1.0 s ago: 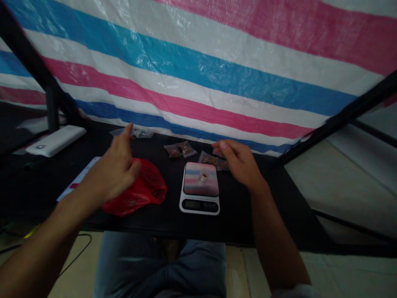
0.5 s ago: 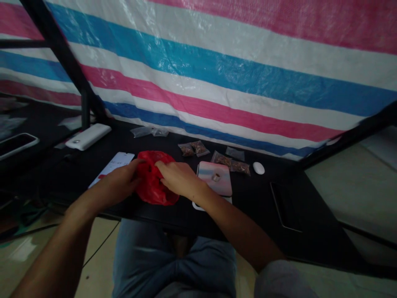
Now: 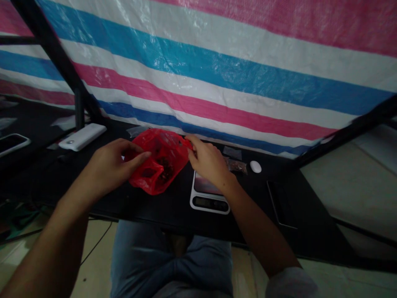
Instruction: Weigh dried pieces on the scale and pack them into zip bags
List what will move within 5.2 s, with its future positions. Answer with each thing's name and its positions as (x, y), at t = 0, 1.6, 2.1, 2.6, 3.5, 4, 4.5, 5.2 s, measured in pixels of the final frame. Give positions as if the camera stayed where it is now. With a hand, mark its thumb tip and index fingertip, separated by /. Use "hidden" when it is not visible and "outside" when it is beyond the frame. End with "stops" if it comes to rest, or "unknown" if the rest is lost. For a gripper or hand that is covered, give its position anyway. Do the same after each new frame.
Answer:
red plastic bag: (158, 160) (163, 168) (158, 170) (163, 169) (159, 167) (159, 166) (158, 164) (154, 163)
left hand: (146, 155)/(142, 156) (162, 154)/(154, 151) (149, 176)/(135, 145) (156, 177)/(166, 167) (159, 171)/(159, 169) (163, 170)/(160, 172) (160, 165)/(160, 164) (164, 166)/(162, 167)
right hand: (190, 150)/(185, 138) (182, 151)/(177, 140) (173, 174)/(168, 174) (162, 176)/(157, 175) (169, 168)/(165, 171) (171, 163)/(163, 167) (171, 164)/(161, 163) (214, 168)/(207, 163)

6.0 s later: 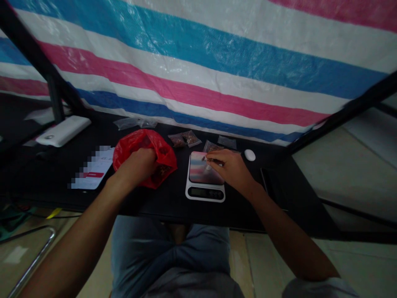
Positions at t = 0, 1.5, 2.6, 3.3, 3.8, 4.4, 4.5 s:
left hand: (153, 161)/(155, 163) (192, 157)/(192, 156) (213, 159)/(219, 162) (203, 156)/(205, 160) (212, 156)/(215, 157) (172, 165)/(176, 168) (166, 175)/(169, 176)
right hand: (208, 161)/(201, 159) (209, 161)/(205, 157) (212, 159)/(211, 162) (220, 147)/(215, 149) (221, 148)/(217, 151) (221, 151)/(217, 154) (220, 152)/(216, 155)

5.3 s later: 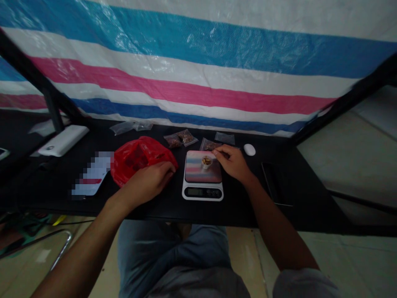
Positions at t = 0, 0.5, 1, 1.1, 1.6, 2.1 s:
red plastic bag: (142, 161) (142, 161) (142, 170) (141, 170) (138, 174) (133, 175)
left hand: (173, 172)/(175, 175) (202, 157)/(211, 154) (148, 156)/(164, 155) (146, 151)/(160, 156) (163, 138)/(170, 143) (152, 155)/(162, 153)
right hand: (214, 152)/(211, 155) (216, 150)/(213, 154) (211, 154)/(207, 157) (187, 174)/(184, 171) (139, 217)/(131, 215) (153, 176)/(151, 172)

